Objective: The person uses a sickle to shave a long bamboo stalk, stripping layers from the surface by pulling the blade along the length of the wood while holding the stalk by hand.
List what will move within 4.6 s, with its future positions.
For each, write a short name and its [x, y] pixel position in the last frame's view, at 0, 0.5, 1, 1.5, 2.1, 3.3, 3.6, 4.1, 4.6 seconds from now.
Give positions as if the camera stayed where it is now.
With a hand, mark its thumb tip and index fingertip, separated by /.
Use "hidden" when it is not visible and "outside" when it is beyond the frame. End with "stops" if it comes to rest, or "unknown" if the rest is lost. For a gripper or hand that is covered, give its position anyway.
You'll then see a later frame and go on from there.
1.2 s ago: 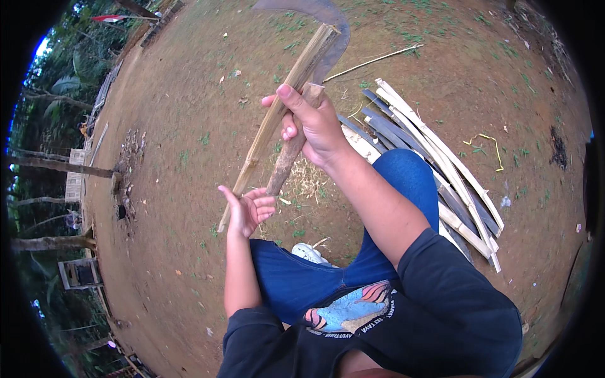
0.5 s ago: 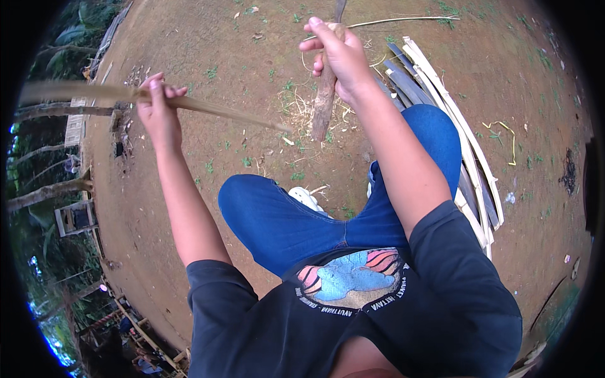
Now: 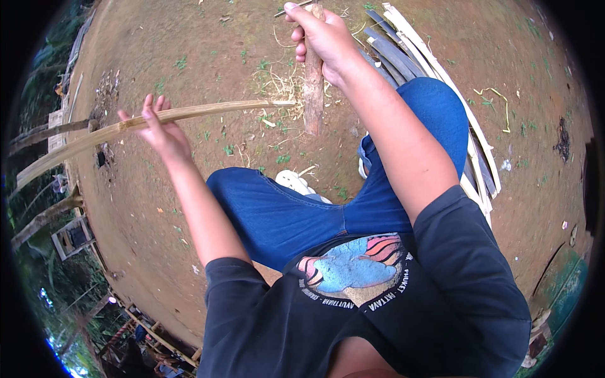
long split bamboo strip: [156, 118] [172, 99] [171, 115] [174, 115] [170, 117] [173, 117] [174, 111] stops
sickle with wooden handle: [314, 38] [293, 99] [280, 122] [295, 126] [286, 128] [276, 128] [308, 126] [287, 121] [259, 127]
left hand: [150, 111]/[142, 106] [202, 89]/[209, 91] [188, 105]/[190, 106] stops
right hand: [288, 6]/[294, 23] [273, 99]/[283, 104] [281, 132]/[288, 125] [298, 140]/[299, 129] [288, 136]/[297, 137] [276, 139]/[279, 139] [300, 135]/[303, 133] [282, 136]/[288, 136] [264, 141]/[267, 140]

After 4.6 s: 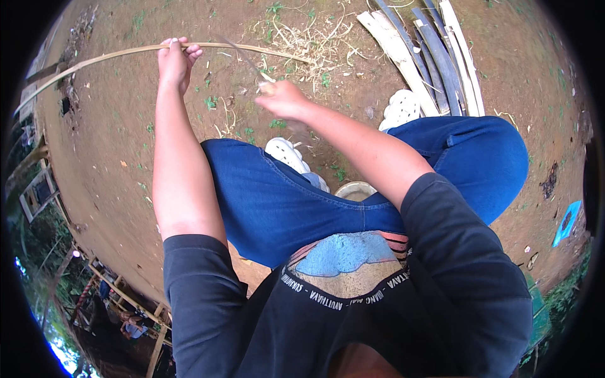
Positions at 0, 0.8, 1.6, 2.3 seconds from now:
sickle with wooden handle: [265, 83] [277, 86] [278, 89] [283, 95]
right hand: [269, 102]/[271, 100] [276, 99]/[282, 100] [280, 104]/[282, 100] [284, 109]/[288, 110]

